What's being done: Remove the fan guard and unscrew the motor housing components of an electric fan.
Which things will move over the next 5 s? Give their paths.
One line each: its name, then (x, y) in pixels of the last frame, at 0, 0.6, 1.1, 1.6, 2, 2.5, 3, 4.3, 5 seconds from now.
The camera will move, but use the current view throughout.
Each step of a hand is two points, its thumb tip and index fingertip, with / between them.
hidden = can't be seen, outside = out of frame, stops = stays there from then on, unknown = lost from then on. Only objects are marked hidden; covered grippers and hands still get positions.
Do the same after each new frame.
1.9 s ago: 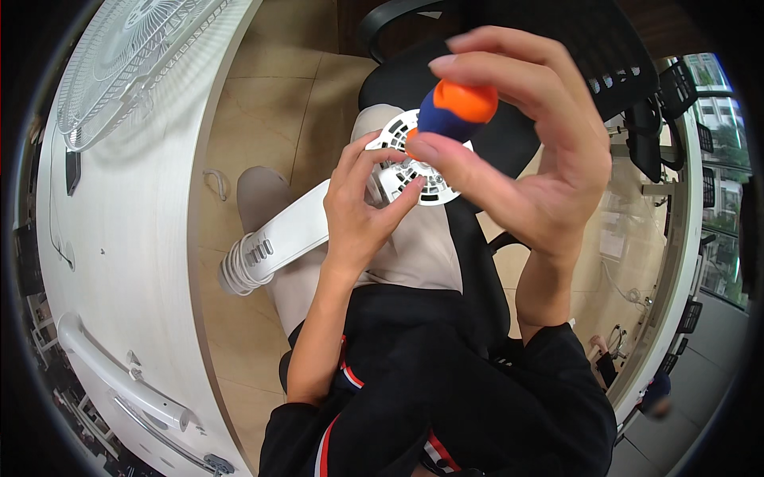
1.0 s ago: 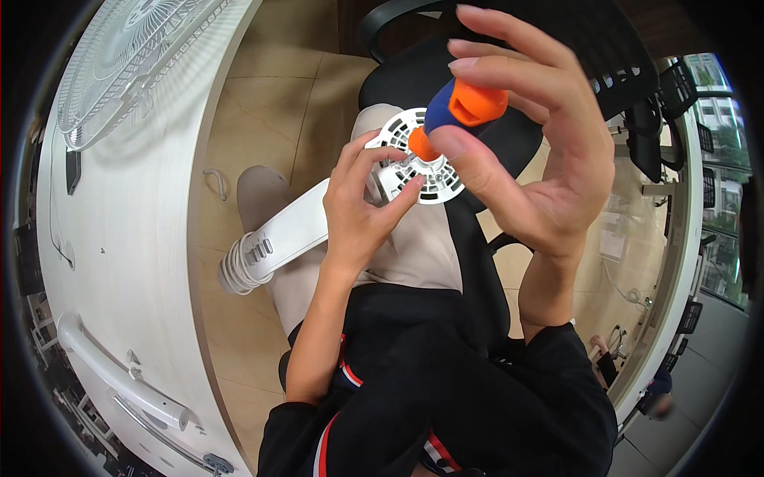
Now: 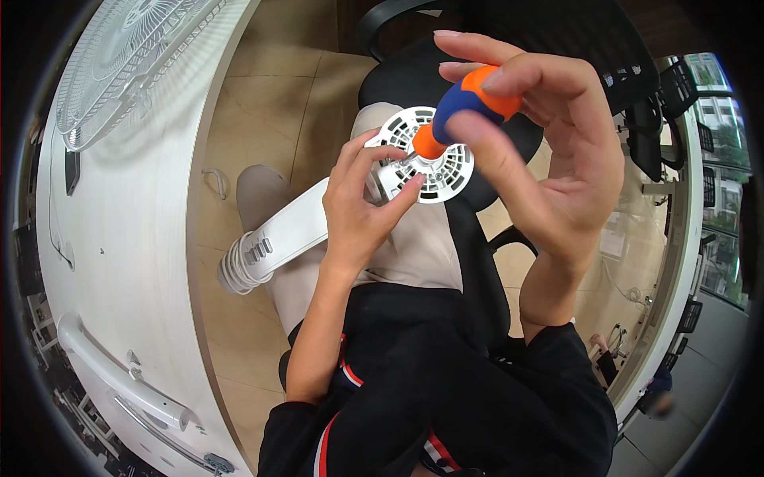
orange and blue screwdriver: (460, 113) (468, 123) (457, 113) (452, 124) (444, 118) (467, 120) (444, 134) (492, 78) (478, 75)
left hand: (419, 180)/(398, 156) (417, 181)/(397, 157) (417, 180)/(397, 156) (415, 180)/(395, 156) (417, 181)/(397, 156) (417, 180)/(399, 156) (416, 181)/(398, 156) (416, 178)/(396, 150) (417, 179)/(382, 139)
right hand: (471, 127)/(493, 72) (443, 134)/(485, 37) (483, 132)/(480, 62) (454, 129)/(473, 55) (461, 141)/(462, 70) (474, 140)/(473, 56) (453, 149)/(464, 67) (521, 69)/(544, 16) (498, 52)/(516, 13)

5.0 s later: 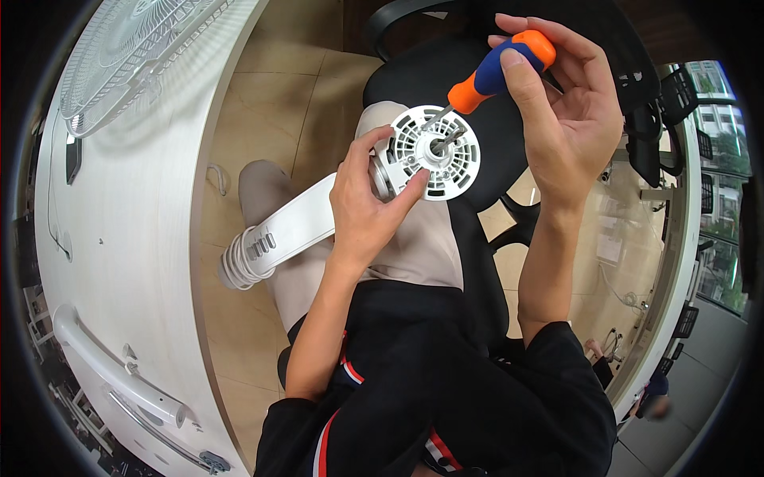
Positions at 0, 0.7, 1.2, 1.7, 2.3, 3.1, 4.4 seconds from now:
orange and blue screwdriver: (491, 75) (496, 74) (464, 74) (471, 76) (480, 74) (469, 60) (465, 59)
right hand: (510, 54)/(528, 18) (509, 42)/(545, 27) (463, 60)/(500, 14) (486, 75)/(482, 22) (512, 4)/(494, 40) outside/(485, 3) (483, 53)/(495, 16)

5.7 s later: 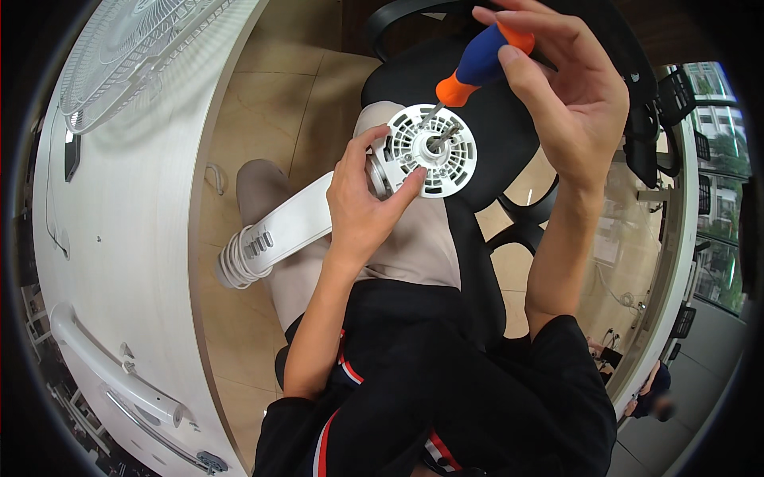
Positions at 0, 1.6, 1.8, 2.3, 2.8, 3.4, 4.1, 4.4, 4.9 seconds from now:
left hand: (421, 173)/(386, 134) (423, 173)/(387, 133) (422, 174)/(387, 134) (422, 173)/(386, 133) (423, 174)/(388, 134) (423, 173)/(401, 138) (413, 166)/(407, 154) stops
right hand: (477, 36)/(496, 4) (505, 44)/outside (498, 49)/(503, 6) (488, 56)/(495, 16) (500, 49)/(511, 17) (500, 46)/(496, 11) (505, 57)/(522, 15) (493, 60)/(511, 20) (481, 65)/(495, 16)

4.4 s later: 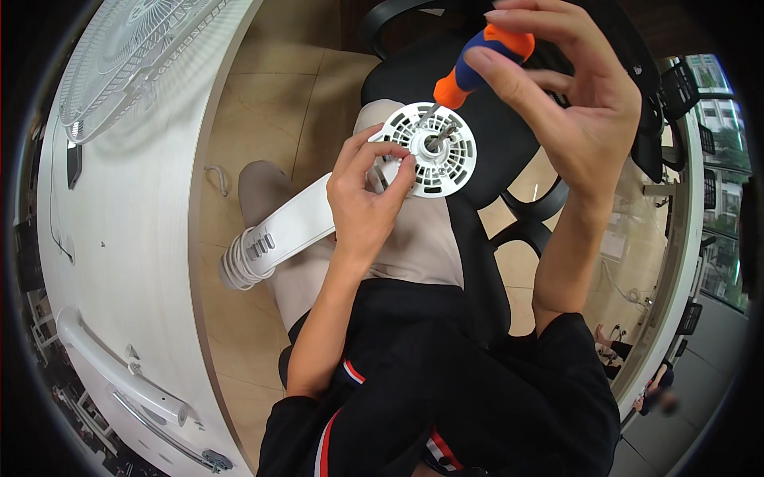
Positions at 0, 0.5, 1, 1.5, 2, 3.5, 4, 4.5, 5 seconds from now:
right hand: (483, 55)/(501, 13) (471, 61)/(483, 10) (482, 54)/(489, 10) (478, 44)/(482, 9) (464, 30)/outside (496, 39)/(505, 1) (503, 38)/(508, 8) (504, 41)/outside (497, 45)/(492, 4)

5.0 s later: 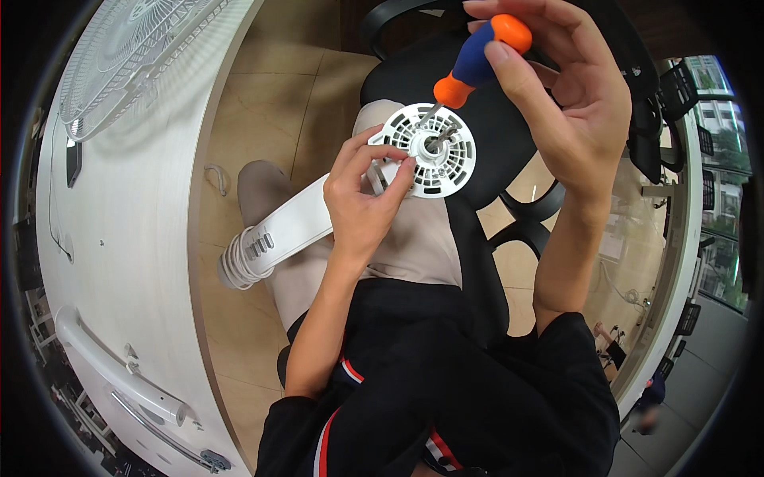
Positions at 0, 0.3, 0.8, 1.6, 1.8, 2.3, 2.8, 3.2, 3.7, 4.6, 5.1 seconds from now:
orange and blue screwdriver: (472, 66) (467, 64) (483, 73) (475, 71) (477, 73) (487, 72) (500, 75) (579, 82) (536, 163) (490, 174) (485, 171)
white round vented motor cover: (429, 149) (429, 150) (428, 150) (428, 152) (429, 150) (429, 150) (432, 151) (432, 150) (444, 149) (436, 156) (431, 153)
white fan column with motor and cord: (313, 212) (312, 213) (313, 213) (312, 215) (313, 213) (312, 214) (315, 212) (312, 213) (329, 208) stops
small metal screw: (408, 155) (408, 155) (407, 155) hidden hidden hidden hidden hidden hidden (98, 256) (109, 258)
left hand: (405, 164)/(401, 147) (404, 164)/(400, 148) (409, 164)/(403, 150) (412, 164)/(404, 152) (411, 163)/(403, 152) (410, 164)/(402, 153) (410, 162)/(402, 151) (411, 162)/(401, 151) (421, 160)/(412, 151) (100, 260)/(99, 261) (107, 259)/(110, 262)
right hand: (490, 45)/(486, 4) (490, 49)/(483, 3) (490, 43)/(487, 12) (469, 57)/(488, 16) (470, 72)/(485, 27) (473, 71)/(499, 30) (499, 54)/(515, 29) (605, 56)/(594, 29) (503, 118)/(500, 104) (468, 137)/(460, 127) (463, 133)/(457, 123)

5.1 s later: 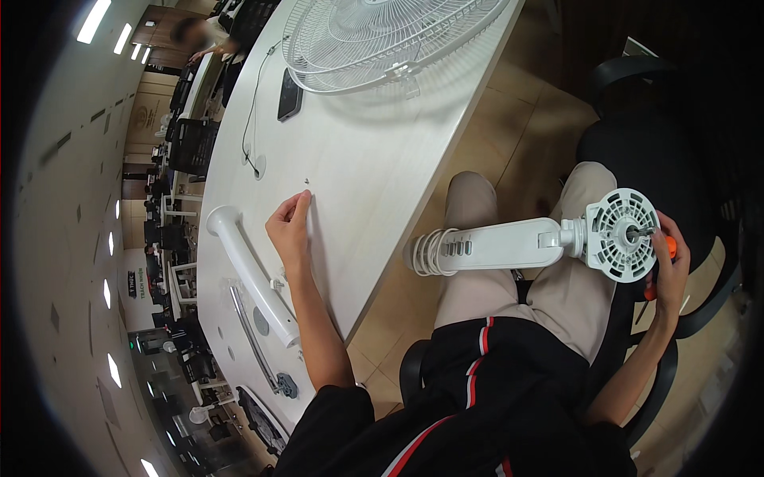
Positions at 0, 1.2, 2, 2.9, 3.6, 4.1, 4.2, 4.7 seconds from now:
orange and blue screwdriver: (658, 272) (655, 279) (654, 279) (651, 291) (641, 277) (641, 278) (642, 278) (647, 267)
white round vented motor cover: (624, 235) (621, 236) (620, 237) (621, 236) (630, 231) (632, 231) (634, 232) (654, 236)
white fan column with motor and cord: (522, 243) (545, 250) (542, 249) (538, 244) (527, 240) (525, 240) stops
small metal screw: (309, 192) (344, 193) stops
left hand: (306, 192)/(306, 195) (607, 210)/(621, 200) (611, 213)/(619, 201) (600, 283)/(635, 182) (612, 277)/(638, 173) (614, 279)/(640, 167) (616, 281)/(643, 166) (628, 292)/(657, 150)
right hand: (655, 228)/(652, 214) (647, 229)/(642, 219) (647, 230)/(641, 219) (647, 265)/(645, 217) (609, 283)/(643, 216) unknown

